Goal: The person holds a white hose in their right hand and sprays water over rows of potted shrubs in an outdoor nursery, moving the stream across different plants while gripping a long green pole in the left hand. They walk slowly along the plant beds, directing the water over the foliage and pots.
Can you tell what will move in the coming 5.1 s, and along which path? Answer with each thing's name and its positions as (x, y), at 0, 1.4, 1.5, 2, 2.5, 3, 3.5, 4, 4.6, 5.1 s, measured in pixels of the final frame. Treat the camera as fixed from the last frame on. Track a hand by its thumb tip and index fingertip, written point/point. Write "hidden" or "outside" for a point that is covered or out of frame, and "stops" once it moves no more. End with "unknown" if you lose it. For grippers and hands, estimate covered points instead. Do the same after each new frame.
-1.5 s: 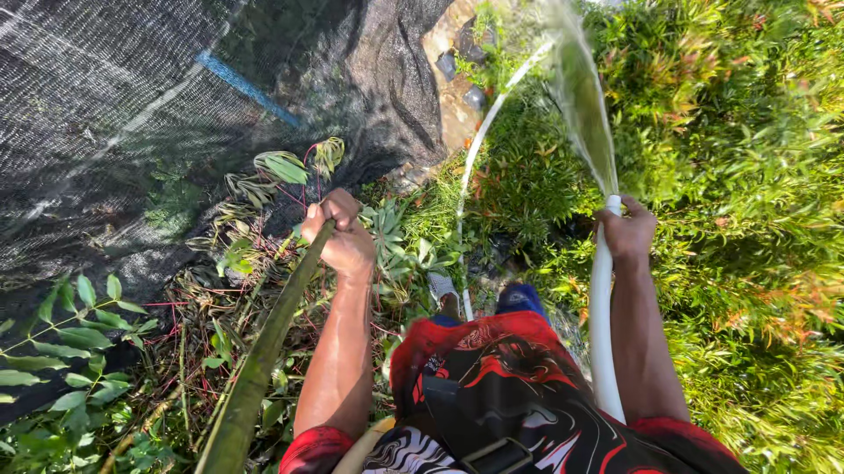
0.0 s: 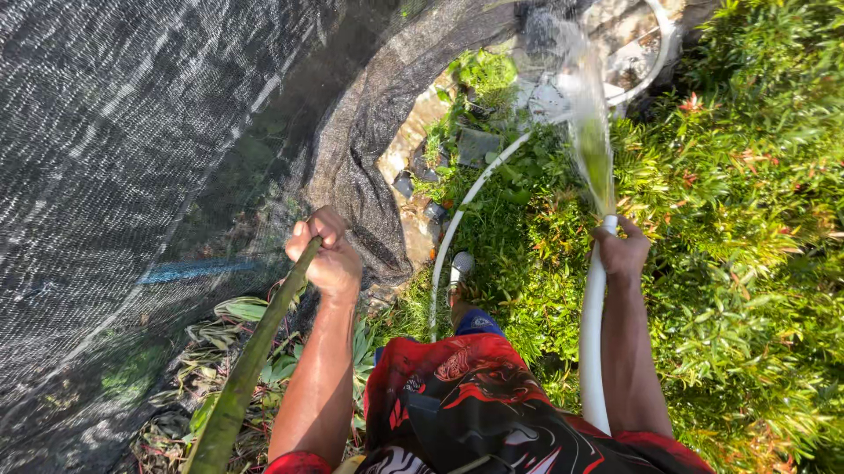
white garden hose: (592, 320) (650, 354) (672, 362) (754, 373) (775, 374) (783, 389) (808, 394) (819, 374) (726, 279) (606, 263)
long green pole: (255, 353) (423, 200) (465, 209) (617, 239) (682, 258) (722, 265) (765, 273) (754, 261) (523, 88) outside
left hand: (296, 227)/(324, 247) (517, 95)/(516, 131) (566, 101)/(557, 137) (717, 133)/(694, 165) (781, 142)/(752, 174) (820, 153)/(789, 183) outside/(812, 189) (840, 132)/(804, 168) outside/(605, 25) outside
right hand: (593, 227)/(611, 213) (698, 279)/(710, 273) (722, 285)/(735, 281) (796, 294)/(801, 289) (816, 299)/(826, 293) (822, 316)/(830, 312) (842, 321)/outside outside (748, 193)/(768, 187) (640, 175)/(665, 176)

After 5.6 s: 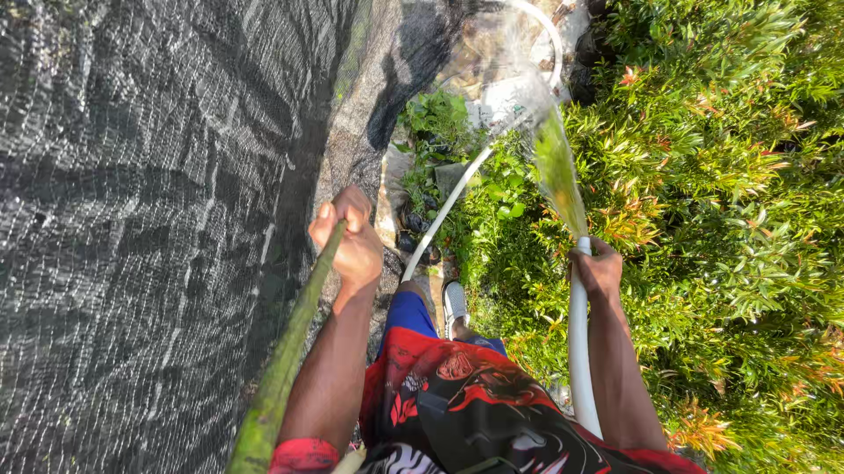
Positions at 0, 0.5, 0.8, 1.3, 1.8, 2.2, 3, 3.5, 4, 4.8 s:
white garden hose: (578, 334) (559, 319) (520, 317) (427, 366) (400, 402) (391, 459) (346, 460) (380, 370) (397, 331) (410, 346)
long green pole: (291, 344) (267, 277) (233, 208) (123, 178) (129, 237) (87, 301) (96, 228) (91, 80) outside outside
left hand: (326, 208)/(346, 229) (319, 165)/(337, 190) (306, 114)/(318, 143) (253, 97)/(263, 131) (282, 161)/(284, 194) (263, 233)/(266, 260) (288, 216)/(287, 239) (294, 34)/(298, 80) outside/(334, 5) outside
right hand: (570, 253)/(583, 239) (559, 227)/(567, 214) (541, 232)/(558, 230) (464, 290)/(489, 287) (443, 328)/(472, 324) (446, 384)/(477, 378) (415, 402)/(449, 405) (445, 304)/(475, 303) (462, 264)/(493, 270) (474, 286)/(502, 295)

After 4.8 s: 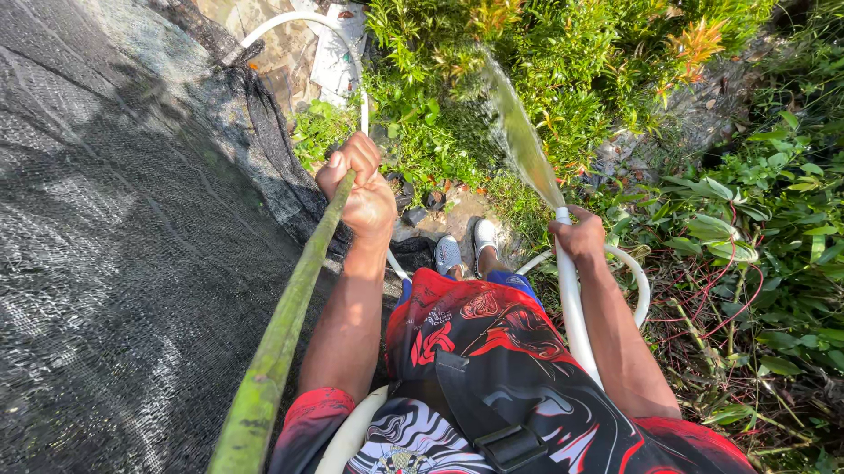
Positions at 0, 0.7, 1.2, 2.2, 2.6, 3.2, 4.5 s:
white garden hose: (571, 300) (574, 270) (586, 227) (452, 88) (389, 10) outside outside
long green pole: (286, 321) (326, 373) (318, 380) (1, 71) outside outside outside
left hand: (336, 155)/(357, 184) (333, 206)/(358, 226) (302, 195)/(332, 214) outside outside outside outside
right hand: (551, 225)/(567, 206) (541, 201)/(551, 179) (543, 158)/(548, 135) (405, 19)/(420, 0) outside outside outside

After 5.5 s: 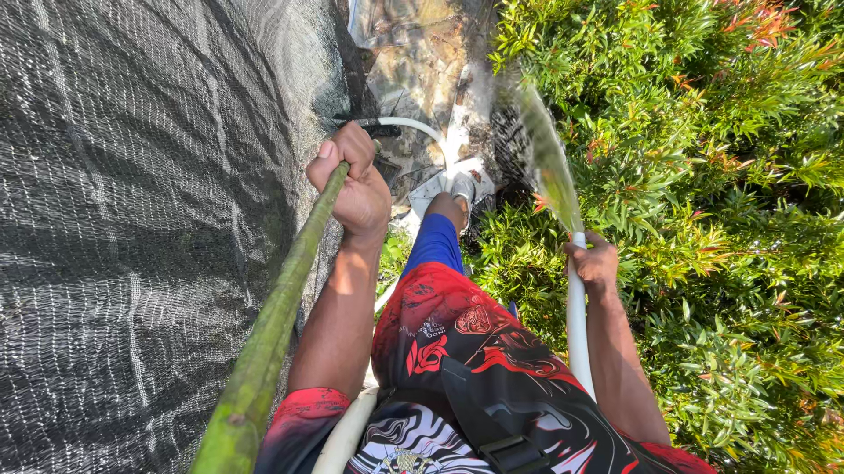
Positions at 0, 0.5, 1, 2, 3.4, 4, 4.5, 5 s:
white garden hose: (576, 319) (567, 319) (541, 259) (493, 201) (529, 123) (562, 107) (638, 57) outside
long green pole: (276, 316) (265, 281) (221, 154) outside outside outside outside outside
left hand: (326, 144)/(350, 174) (323, 123)/(344, 155) (271, 14)/(294, 51) outside outside outside outside outside
right hand: (566, 247)/(585, 233) (562, 249)/(575, 236) (535, 191)/(549, 183) (502, 126)/(521, 122) (541, 48)/(562, 45) (570, 30)/(585, 22) outside outside

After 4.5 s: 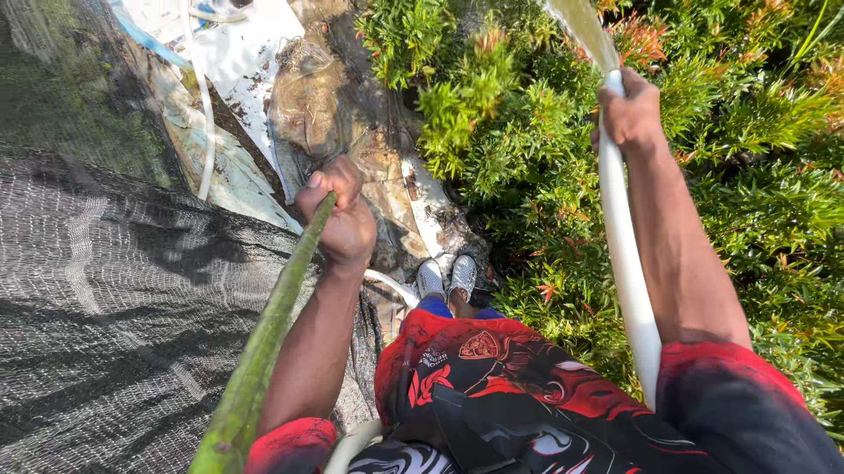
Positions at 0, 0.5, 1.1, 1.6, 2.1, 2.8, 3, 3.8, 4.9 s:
white garden hose: (624, 250) (651, 169) (511, 277) (506, 286) (490, 303) (466, 327) (466, 329) (480, 349) (465, 360)
long green pole: (269, 332) (235, 353) (241, 353) (225, 356) (192, 396) (171, 417) (175, 413) (219, 388) (211, 386)
left hand: (315, 177)/(336, 206) (273, 204)/(291, 228) (295, 201)/(315, 225) (283, 194)/(306, 225) (245, 240)/(275, 264) (224, 266)/(262, 288) (229, 263)/(265, 286) (296, 251)/(313, 278) (295, 259)/(306, 283)
right hand: (602, 90)/(608, 72) outside (490, 158)/(508, 139) (480, 170)/(502, 149) (463, 191)/(481, 172) (438, 224)/(450, 205) (439, 224)/(448, 209) (474, 249)/(484, 235) (463, 268)/(472, 258)

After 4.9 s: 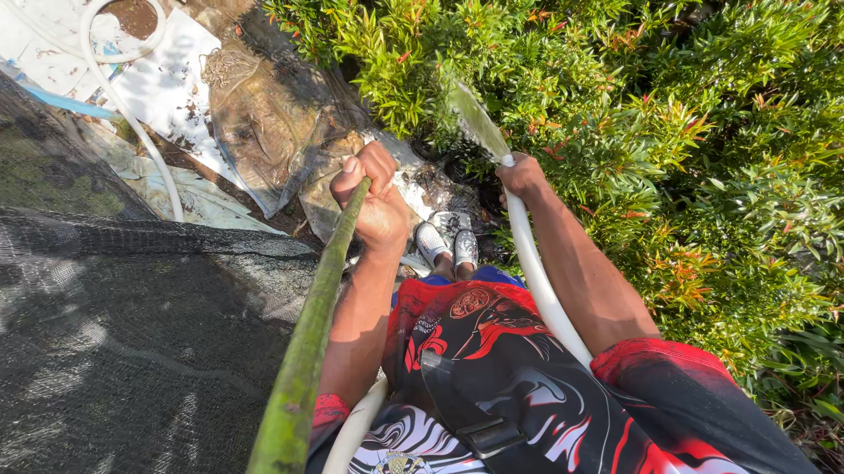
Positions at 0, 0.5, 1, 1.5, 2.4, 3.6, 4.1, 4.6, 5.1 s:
white garden hose: (530, 263) (518, 279) (508, 282) (507, 278) (524, 263) (541, 259) (545, 255) (554, 249) (560, 237)
long green pole: (311, 324) (316, 326) (302, 326) (278, 325) (269, 326) (291, 291) (294, 278) (292, 294) (297, 316)
left hand: (351, 162)/(368, 193) (363, 179)/(376, 206) (356, 187)/(369, 209) (332, 192)/(349, 216) (323, 196)/(344, 218) (358, 164)/(371, 190) (364, 155)/(379, 183) (350, 164)/(369, 189) (337, 172)/(363, 196)
right hand: (499, 171)/(503, 160) (494, 192)/(499, 184) (487, 196)/(492, 183) (491, 188)/(498, 176) (509, 171)/(515, 159) (533, 165)/(554, 146) (540, 162)/(568, 140) (546, 157)/(569, 136) (537, 142)/(553, 120)

